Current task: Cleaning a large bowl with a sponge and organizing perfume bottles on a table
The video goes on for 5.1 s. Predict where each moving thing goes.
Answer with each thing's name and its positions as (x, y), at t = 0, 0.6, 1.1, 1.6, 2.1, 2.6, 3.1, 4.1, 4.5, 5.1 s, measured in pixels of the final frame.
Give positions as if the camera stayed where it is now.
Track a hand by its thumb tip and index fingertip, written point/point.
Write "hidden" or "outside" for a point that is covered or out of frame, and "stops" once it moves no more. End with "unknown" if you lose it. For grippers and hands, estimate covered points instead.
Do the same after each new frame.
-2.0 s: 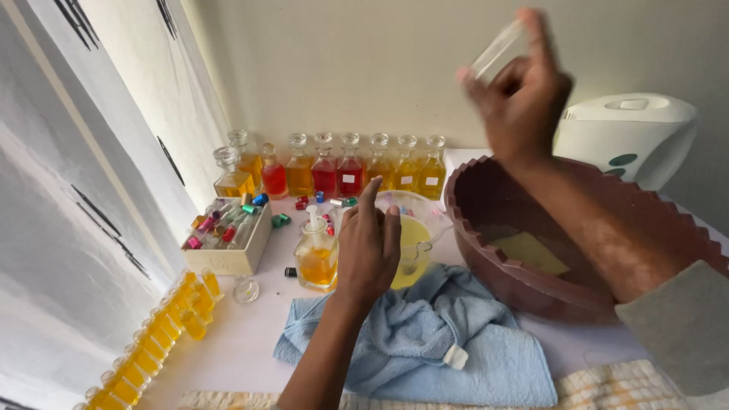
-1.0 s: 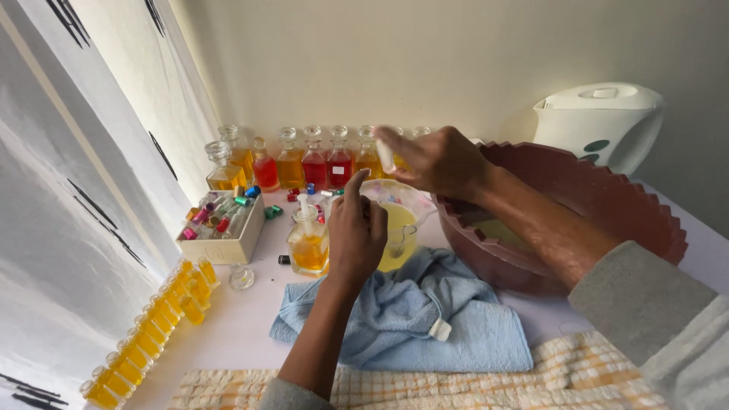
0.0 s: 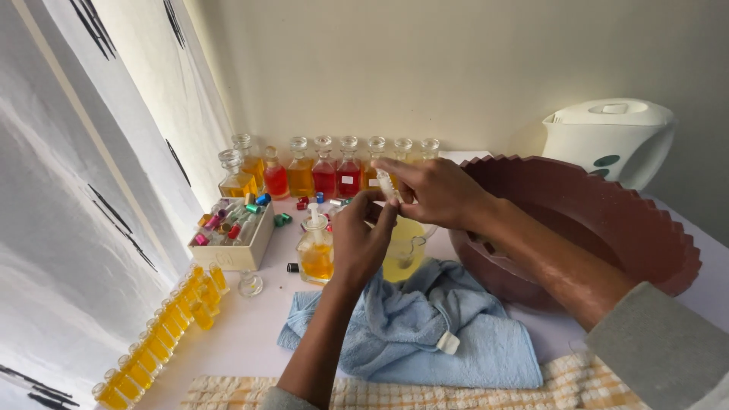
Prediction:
small clear glass vial: (387, 188) (402, 187) (401, 187) (388, 223) hidden hidden hidden (406, 196) (406, 200) (388, 229)
left hand: (396, 199)/(391, 196) (379, 210)/(376, 202) (377, 212)/(366, 195) (361, 206)/(349, 190) (363, 207)/(354, 189) (364, 207)/(356, 186) (364, 207)/(358, 185) (376, 209)/(371, 192) (376, 209)/(370, 190) (360, 197)/(365, 184)
right hand: (397, 202)/(373, 161) (408, 175)/(406, 185) (409, 172)/(409, 184) (392, 232)/(397, 221) (385, 239)/(387, 231) (377, 235)/(369, 231) (377, 235)/(368, 233) (408, 183)/(415, 192) (410, 204)/(417, 200) (399, 239)/(393, 231)

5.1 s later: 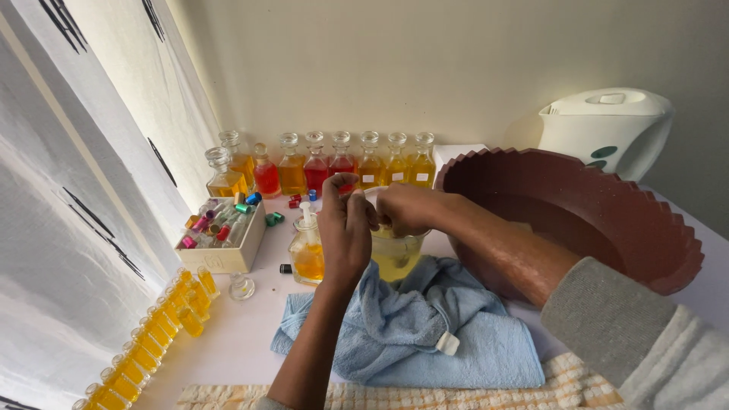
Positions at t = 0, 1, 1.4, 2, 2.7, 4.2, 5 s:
small clear glass vial: (384, 225) (388, 187) (380, 183) (378, 180) (427, 81) (455, 82) (447, 45)
left hand: (354, 194)/(358, 180) (385, 210)/(370, 185) (389, 198)/(380, 187) (385, 189)/(375, 186) (368, 185)/(366, 180) stops
right hand: (395, 236)/(389, 228) (384, 182)/(385, 178) (387, 179)/(379, 162) (386, 200)/(365, 155) (403, 103)/(438, 56) (429, 107)/(472, 49) (414, 62)/(461, 24)

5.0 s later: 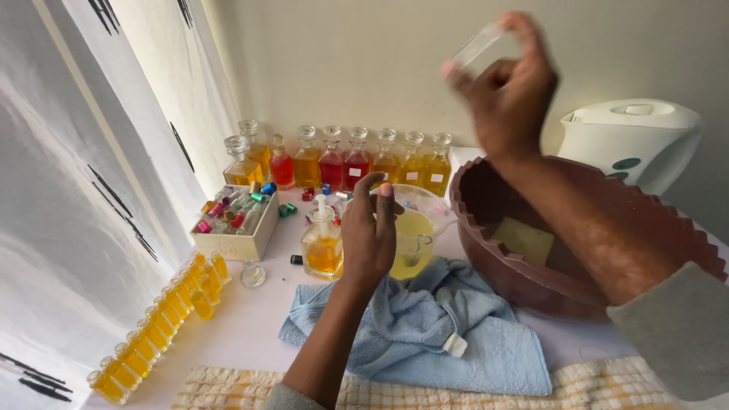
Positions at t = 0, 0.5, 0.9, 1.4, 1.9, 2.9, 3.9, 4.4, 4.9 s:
small clear glass vial: (478, 46) (453, 100) (449, 82) (516, 46) (437, 126) (410, 156) (429, 145) (409, 174) (395, 181)
left hand: (385, 186)/(386, 178) (382, 187)/(383, 179) (381, 189)/(380, 181) (385, 189)/(384, 177) (386, 189)/(385, 178) (382, 192)/(380, 178) (380, 194)/(376, 179) (399, 191)/(394, 182) (408, 189)/(405, 208)
right hand: (444, 61)/(494, 25) (438, 132)/(475, 130) (433, 117)/(464, 115) (480, 56)/(537, 23) (429, 157)/(444, 97) (414, 176)/(414, 134) (413, 169)/(424, 113) (419, 187)/(401, 146) (404, 208)/(384, 158)

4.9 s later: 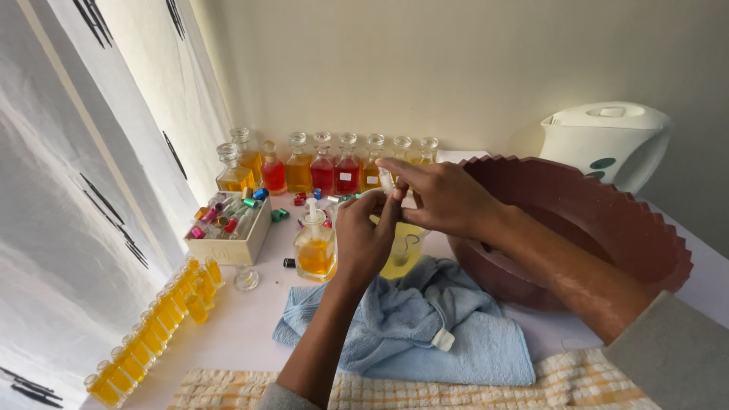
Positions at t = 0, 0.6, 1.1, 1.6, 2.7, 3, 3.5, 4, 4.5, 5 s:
small clear glass vial: (387, 182) (394, 188) (408, 184) (398, 167) (397, 202) (383, 210) (386, 205) (390, 199) (393, 192) (387, 189)
left hand: (400, 190)/(398, 208) (399, 187)/(405, 216) (402, 190)/(403, 220) (399, 192)/(402, 223) (397, 209)/(398, 194) (362, 180)/(367, 172) (361, 180)/(367, 179) (363, 177)/(371, 180) (385, 209)/(383, 186) (398, 206)/(389, 198)
right hand: (396, 208)/(377, 161) (401, 187)/(390, 188) (411, 187)/(409, 181) (399, 173)/(399, 160) (396, 214)/(409, 205) (384, 222)/(395, 216) (388, 232)/(391, 224) (380, 231)/(384, 224) (392, 202)/(401, 203) (402, 203)/(386, 166)

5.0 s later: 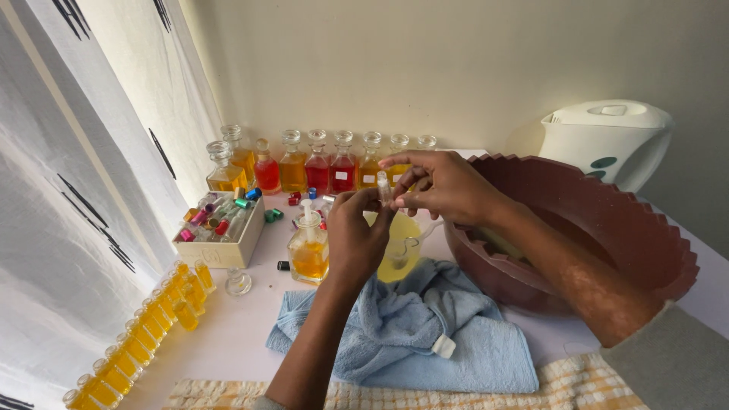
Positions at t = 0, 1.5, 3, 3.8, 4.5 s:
small clear glass vial: (384, 189) (398, 192) (384, 210) (393, 186) (392, 173)
left hand: (395, 206)/(386, 197) (388, 215)/(379, 184) (362, 210)/(368, 177) (403, 202)/(391, 195) (403, 191)/(394, 195)
right hand: (400, 203)/(383, 164) (401, 204)/(403, 195) (383, 220)/(387, 216) (405, 197)/(393, 154) (389, 191)/(381, 144)

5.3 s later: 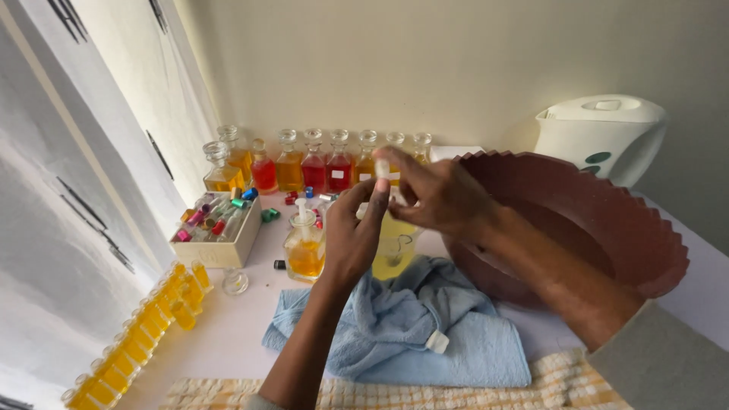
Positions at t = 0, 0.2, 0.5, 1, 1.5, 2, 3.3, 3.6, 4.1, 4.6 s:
small clear glass vial: (383, 173) (384, 172) (384, 174) (450, 70) (436, 94) (450, 117) (394, 148) (408, 95) (409, 126) hidden
left hand: (389, 180)/(393, 182) (394, 182)/(397, 200) (391, 184)/(395, 202) (371, 180)/(393, 204) (365, 181)/(387, 191) (342, 163)/(372, 163) (352, 179)/(363, 171) (359, 172)/(365, 169) (364, 173)/(372, 171) (368, 214)/(368, 205)
right hand: (387, 199)/(376, 149) (389, 195)/(377, 150) (388, 194)/(381, 149) (424, 94)/(466, 35) (411, 123)/(445, 126) (418, 157)/(438, 102) (390, 168)/(393, 127) (399, 129)/(415, 62) (400, 158)/(412, 93) (399, 207)/(388, 167)

